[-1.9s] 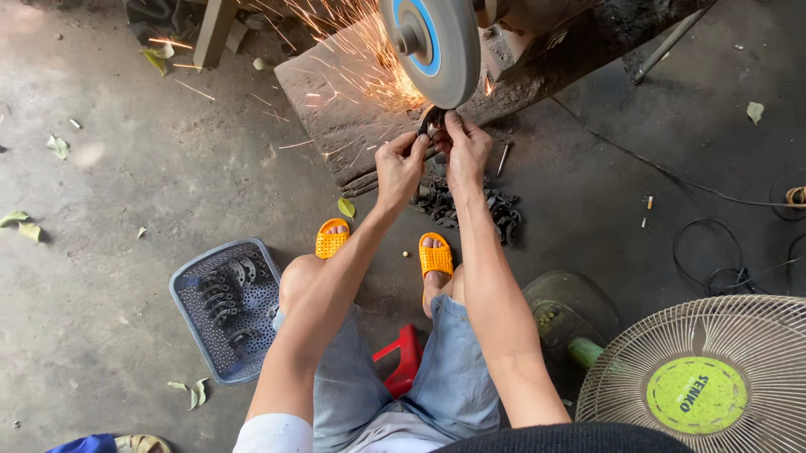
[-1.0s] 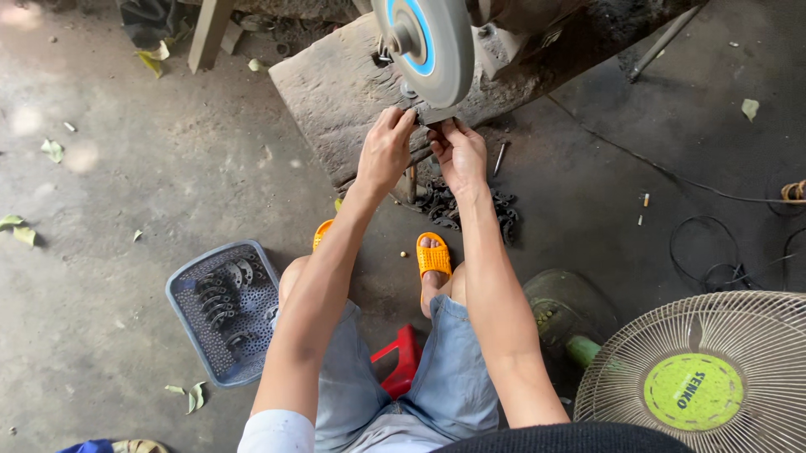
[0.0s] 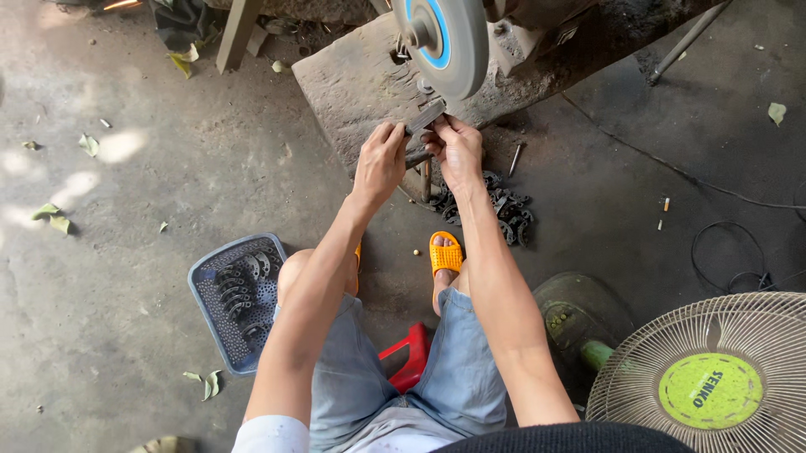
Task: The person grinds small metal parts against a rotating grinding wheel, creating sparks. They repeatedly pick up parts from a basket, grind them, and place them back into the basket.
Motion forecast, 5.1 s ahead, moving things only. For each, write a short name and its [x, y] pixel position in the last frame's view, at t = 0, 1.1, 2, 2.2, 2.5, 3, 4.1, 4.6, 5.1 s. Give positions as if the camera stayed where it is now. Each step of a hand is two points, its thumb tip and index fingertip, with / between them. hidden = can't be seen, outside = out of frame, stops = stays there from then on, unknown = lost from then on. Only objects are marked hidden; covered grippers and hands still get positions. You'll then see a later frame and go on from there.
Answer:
curved metal brake shoe: [424, 118] [338, 297] [243, 377] [245, 358] [234, 333] [236, 330] [249, 338] hidden hidden
left hand: [408, 136]/[405, 132] [356, 328]/[355, 318] [267, 371]/[267, 380] [264, 351]/[266, 358] [251, 326]/[253, 332] [257, 321]/[253, 332] [265, 331]/[268, 346] [244, 276]/[251, 285] [473, 237]/[475, 217]
right hand: [435, 117]/[431, 115] [341, 279]/[342, 289] [387, 236]/[384, 239] [375, 235]/[377, 237] [362, 234]/[369, 233] [357, 233]/[365, 232] [409, 224]/[408, 221] [529, 279]/[533, 277] [517, 269]/[520, 275]

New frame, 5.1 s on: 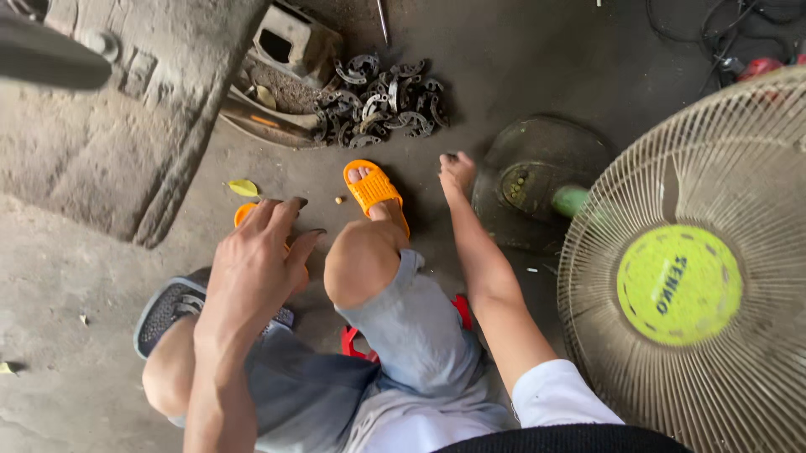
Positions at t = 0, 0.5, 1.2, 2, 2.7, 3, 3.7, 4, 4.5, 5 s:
curved metal brake shoe: hidden hidden [231, 115] [118, 95] [108, 103] [117, 102] [88, 106] [108, 96] [85, 118] [100, 107]
left hand: [310, 239]/[299, 208] [305, 223]/[289, 205] [252, 167]/[246, 142] [88, 113]/[100, 131] [76, 121]/[86, 134] [79, 120]/[89, 135] [73, 128]/[86, 140] [77, 114]/[91, 125] [78, 143]/[89, 153] [87, 129]/[92, 128]
right hand: [447, 158]/[452, 166] [408, 143]/[409, 145] [229, 116]/[226, 94] [147, 78]/[157, 71] [132, 85]/[144, 79] [155, 75]/[165, 72] [119, 85]/[130, 77] [142, 70]/[147, 59] [107, 99]/[117, 92] [122, 92]/[131, 84]

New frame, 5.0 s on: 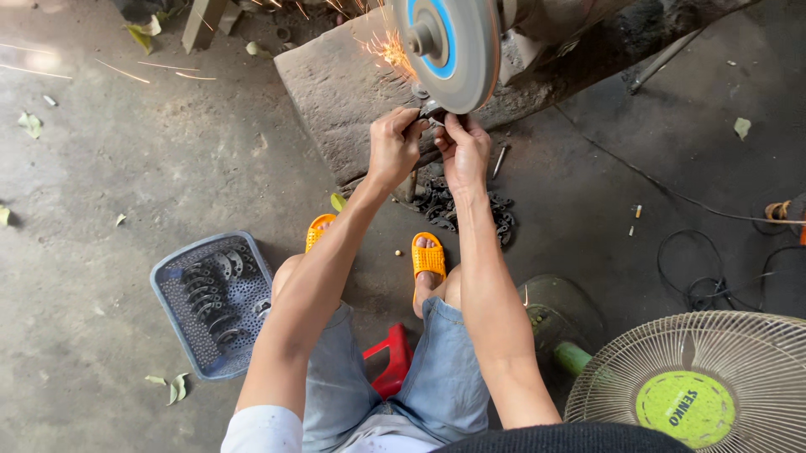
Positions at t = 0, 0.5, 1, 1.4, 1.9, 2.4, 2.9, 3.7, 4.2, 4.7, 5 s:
curved metal brake shoe: [432, 111] [434, 115] [420, 110] [419, 108] [416, 103] [425, 112] [419, 108] [422, 109] [400, 113] [420, 109] [422, 107]
left hand: [423, 115]/[422, 117] [417, 132]/[417, 133] [405, 131]/[409, 130] [406, 127]/[411, 131] [400, 124]/[403, 118] [410, 131]/[416, 131] [403, 126]/[407, 137] [405, 127]/[404, 139] [381, 128]/[381, 132] [404, 130]/[407, 135] [408, 122]/[410, 131]
right hand: [447, 112]/[448, 111] [441, 119]/[443, 118] [427, 111]/[424, 117] [431, 109]/[428, 116] [424, 106]/[421, 112] [438, 113]/[435, 117] [427, 108]/[423, 114] [430, 113]/[427, 116] [406, 115]/[404, 115] [431, 113]/[427, 113] [438, 108]/[433, 111]

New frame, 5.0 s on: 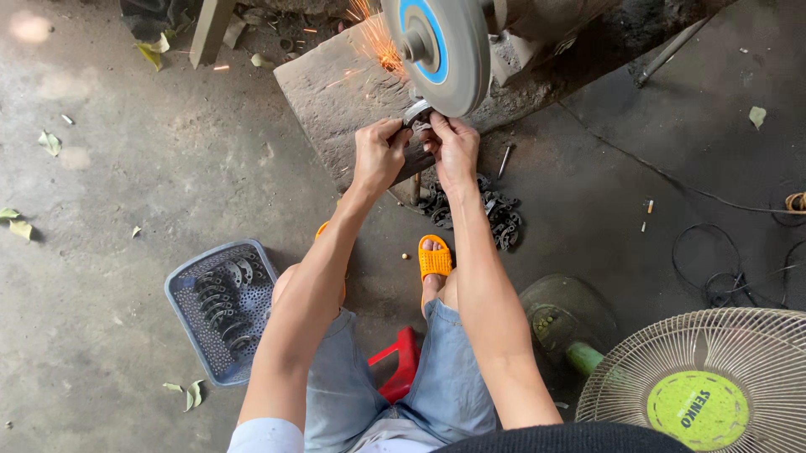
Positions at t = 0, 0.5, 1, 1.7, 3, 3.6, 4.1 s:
curved metal brake shoe: [417, 112] [418, 112] [415, 117] [415, 112] [434, 121] [440, 119] [423, 116]
left hand: [403, 128]/[405, 136] [406, 124]/[406, 133] [395, 131]/[396, 126] [401, 131]/[400, 140] [423, 133]/[424, 140] [433, 124]/[435, 134] [413, 132]/[417, 140]
right hand: [433, 112]/[428, 116] [434, 113]/[432, 116] [423, 121]/[421, 119] [425, 115]/[419, 116] [453, 122]/[452, 122] [461, 114]/[460, 115] [437, 113]/[438, 114]

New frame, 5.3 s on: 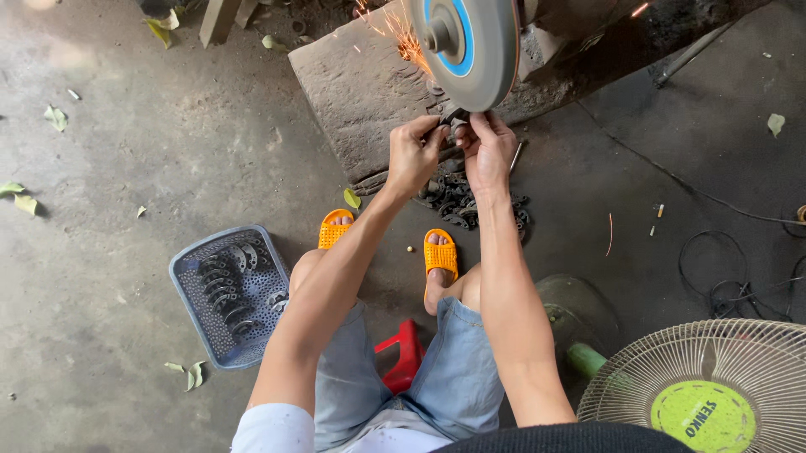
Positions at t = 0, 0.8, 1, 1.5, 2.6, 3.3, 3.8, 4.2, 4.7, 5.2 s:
curved metal brake shoe: [453, 115] [433, 116] [444, 111] [446, 109] [431, 108] [421, 113] [430, 107] [431, 106] [424, 123] [473, 124]
left hand: [444, 124]/[446, 127] [414, 129]/[415, 122] [431, 121]/[434, 120] [433, 112]/[434, 116] [415, 127]/[417, 123] [400, 130]/[402, 121] [413, 127]/[415, 121] [416, 125]/[420, 123] [406, 137]/[405, 133] [450, 124]/[450, 132]
right hand: [472, 110]/[470, 109] [442, 119]/[438, 118] [462, 114]/[458, 113] [461, 111]/[457, 110] [444, 109]/[440, 110] [429, 114]/[426, 113] [443, 109]/[438, 111] [447, 110]/[442, 111] [435, 127]/[431, 121] [486, 130]/[479, 131]

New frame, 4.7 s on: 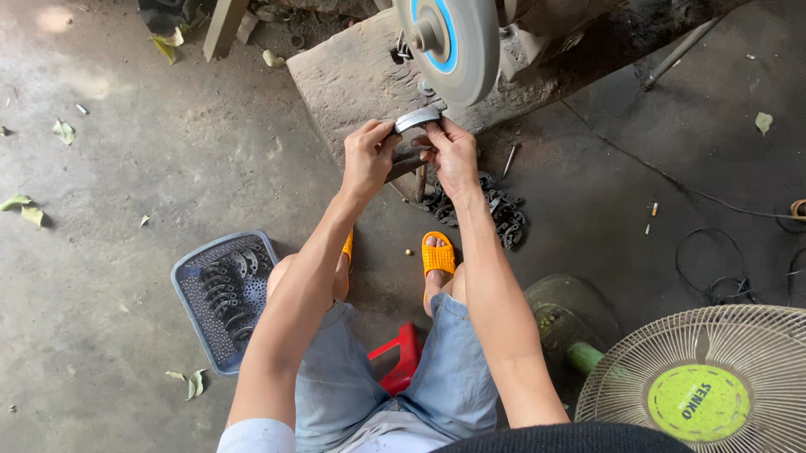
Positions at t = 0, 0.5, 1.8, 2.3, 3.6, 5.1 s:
curved metal brake shoe: [417, 120] [463, 119] [446, 117] [445, 108] [439, 107] [306, 337]
left hand: [399, 132]/[399, 128] [441, 119]/[441, 127] [422, 125]/[426, 125] [431, 119]/[432, 116] [431, 105]/[427, 113] [321, 366]/[313, 353]
right hand: [427, 123]/[423, 118] [475, 124]/[469, 126] [455, 118]/[451, 119] [459, 108]/[456, 107] [453, 113]/[447, 113] [297, 330]/[286, 314]

